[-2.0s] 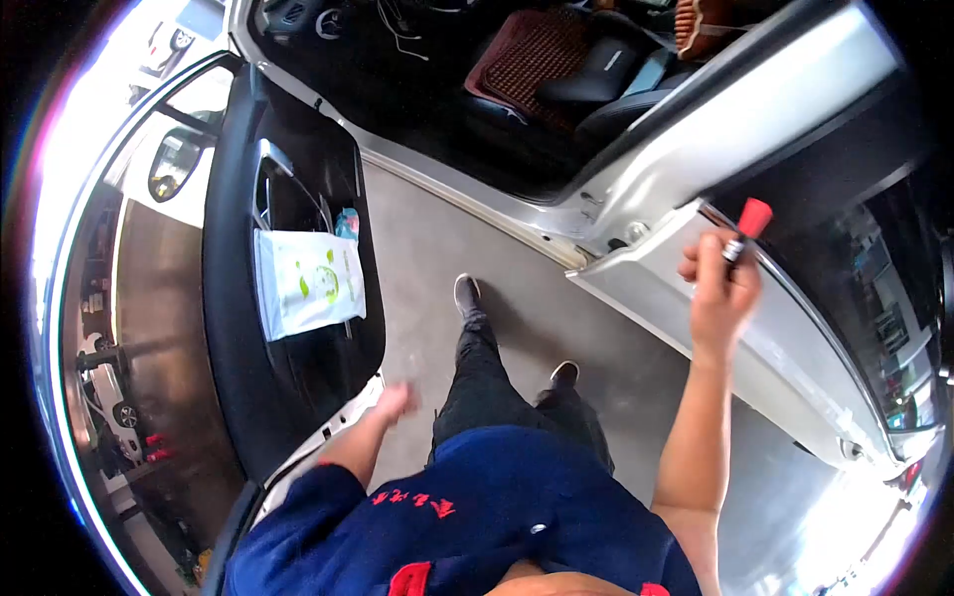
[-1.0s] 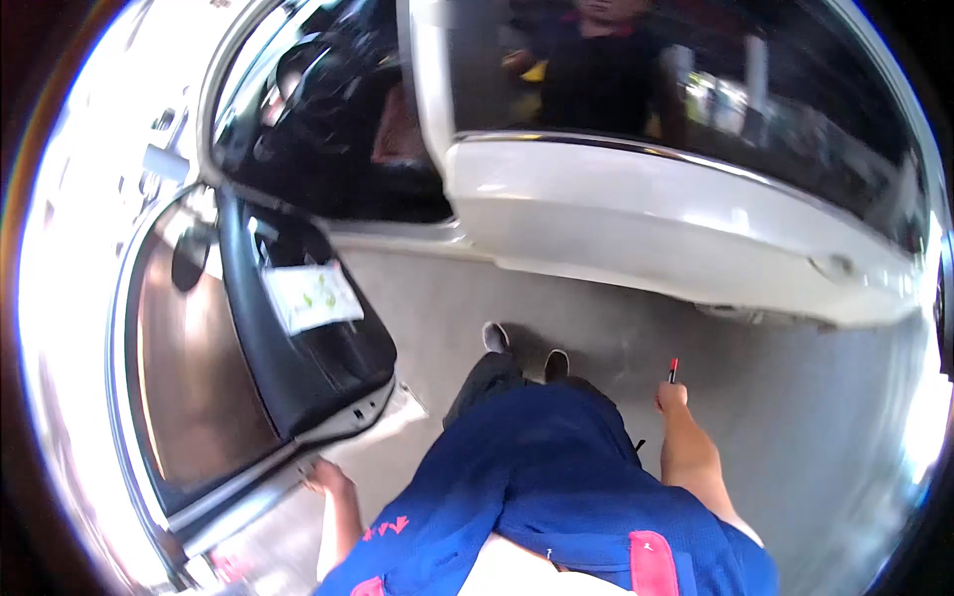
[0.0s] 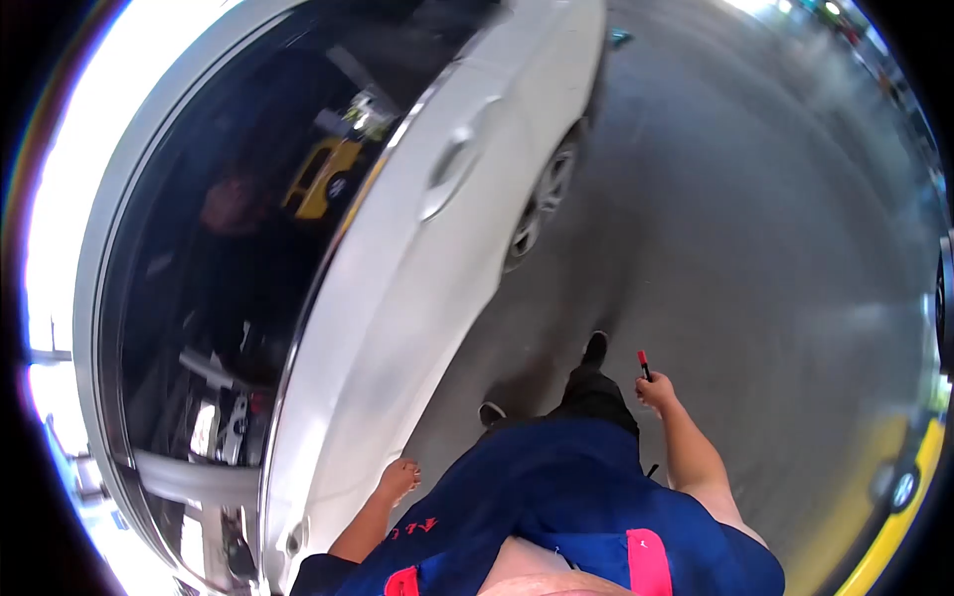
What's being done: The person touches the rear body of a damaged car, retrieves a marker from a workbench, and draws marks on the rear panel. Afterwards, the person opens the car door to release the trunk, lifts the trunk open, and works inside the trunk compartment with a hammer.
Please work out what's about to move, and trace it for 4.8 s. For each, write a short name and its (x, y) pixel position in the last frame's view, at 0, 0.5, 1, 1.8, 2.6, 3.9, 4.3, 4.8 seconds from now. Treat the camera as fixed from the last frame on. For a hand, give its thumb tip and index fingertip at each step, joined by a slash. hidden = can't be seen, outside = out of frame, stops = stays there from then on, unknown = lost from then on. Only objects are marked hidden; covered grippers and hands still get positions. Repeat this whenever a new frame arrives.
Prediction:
marker with red cap: (645, 367) (785, 347) (843, 254) (767, 27) outside outside outside outside
left hand: (411, 469)/(418, 467) (569, 383)/(567, 385) (694, 59)/(689, 65) (672, 20)/(669, 27) outside outside outside outside
right hand: (631, 383)/(632, 386) (780, 365)/(778, 364) (833, 257)/(832, 261) (766, 32)/(766, 35) outside outside outside outside

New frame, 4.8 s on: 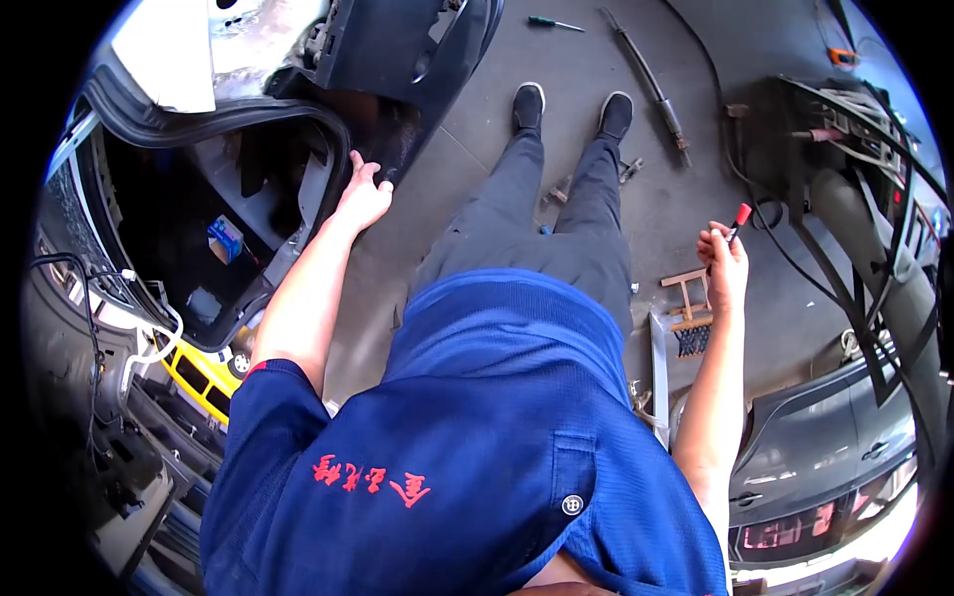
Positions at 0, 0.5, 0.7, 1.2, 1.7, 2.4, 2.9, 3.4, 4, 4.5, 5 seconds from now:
marker with red cap: (736, 225) (695, 257) (677, 232) (664, 237) (751, 142) outside hidden hidden hidden outside outside
left hand: (386, 185)/(373, 167) (390, 178)/(377, 161) (413, 169)/(412, 154) (464, 131)/(466, 118) (511, 58)/(508, 50) outside unknown
right hand: (714, 233)/(709, 227) (685, 266)/(681, 263) (694, 269)/(690, 268) (682, 294)/(680, 292) (800, 187)/(799, 183) unknown

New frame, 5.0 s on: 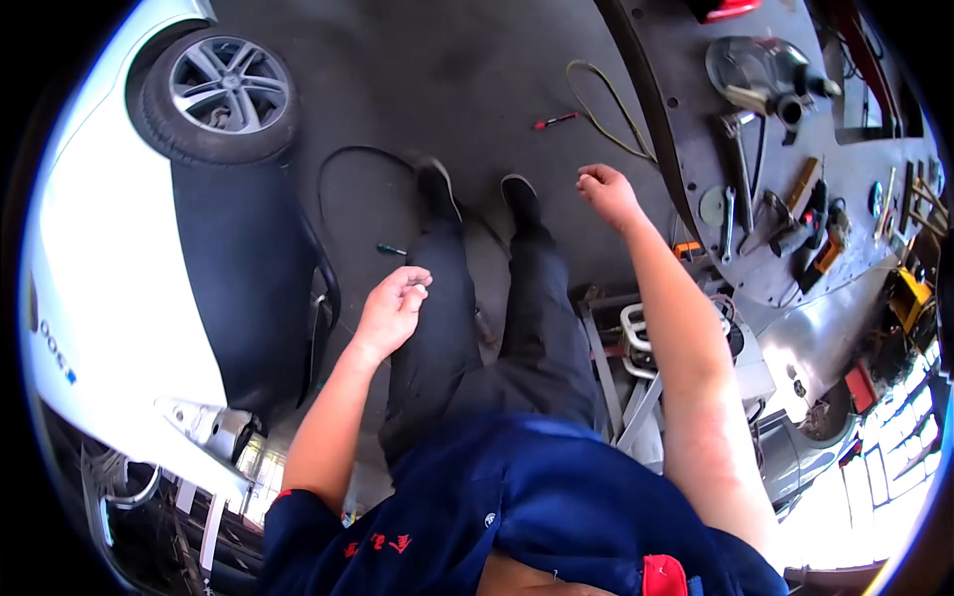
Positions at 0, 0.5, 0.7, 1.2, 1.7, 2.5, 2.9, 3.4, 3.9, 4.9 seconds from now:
marker with red cap: (556, 121) (556, 121) (550, 119) (640, 183) (759, 215) hidden hidden hidden hidden hidden
left hand: (419, 290)/(427, 279) (405, 151)/(413, 149) (358, 175)/(365, 175) (348, 226)/(357, 226) (368, 377)/(375, 369) (487, 479)/(494, 474) (488, 467)/(491, 462) (421, 490)/(421, 487) (392, 453)/(398, 448) (259, 448)/(260, 445)
right hand: (583, 179)/(579, 175) (533, 135)/(538, 132) (524, 125)/(532, 124) (654, 214)/(664, 198) (760, 247)/(764, 245) (389, 350)/(388, 348) (354, 436)/(353, 428) (301, 458)/(302, 452) (275, 420)/(276, 420) (167, 422)/(168, 419)

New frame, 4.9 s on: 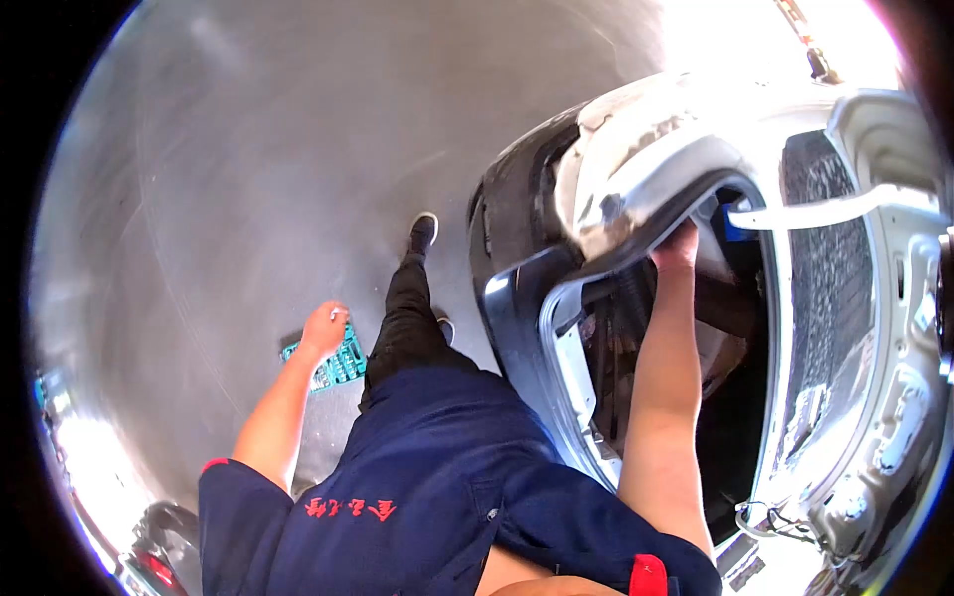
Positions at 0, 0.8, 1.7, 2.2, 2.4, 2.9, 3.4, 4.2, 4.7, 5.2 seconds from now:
left hand: (339, 315)/(342, 314) (570, 100)/(580, 105) (706, 230)/(719, 224) (539, 503)/(546, 504) (524, 513)/(528, 512) (608, 496)/(623, 484) (611, 487)/(623, 481) (618, 463)/(627, 463) (606, 488)/(616, 483) (603, 493)/(624, 489)
right hand: (675, 203)/(663, 190) (661, 250)/(649, 245) (528, 470)/(526, 462) (354, 486)/(354, 479) (340, 478)/(340, 471) (426, 533)/(426, 527) (452, 487)/(448, 484) (449, 476)/(449, 475) (442, 468)/(436, 469) (444, 498)/(436, 500)

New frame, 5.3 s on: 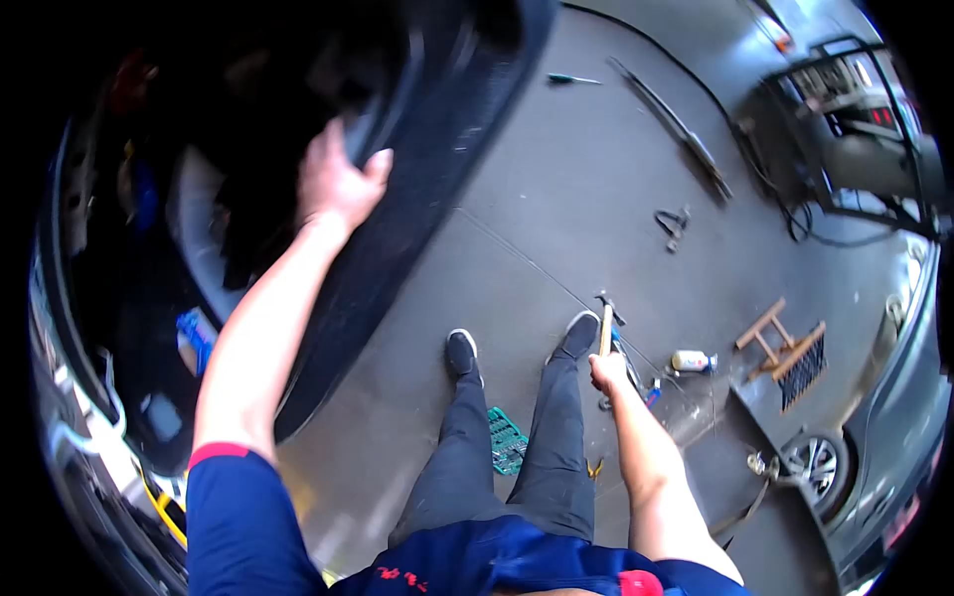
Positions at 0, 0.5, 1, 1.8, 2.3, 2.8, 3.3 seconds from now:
hammer with wooden handle: (607, 331) (449, 308) (283, 282) hidden hidden hidden hidden
left hand: (380, 154)/(338, 118) (336, 240)/(304, 199) (243, 368)/(239, 361) (242, 367)/(240, 360) (275, 393)/(262, 383) (442, 349)/(438, 336) outside
right hand: (591, 353)/(593, 366) (448, 434)/(443, 385) (267, 278)/(268, 288) (304, 288)/(310, 280) (665, 457)/(664, 460) (729, 400)/(724, 390) (859, 229)/(849, 222)

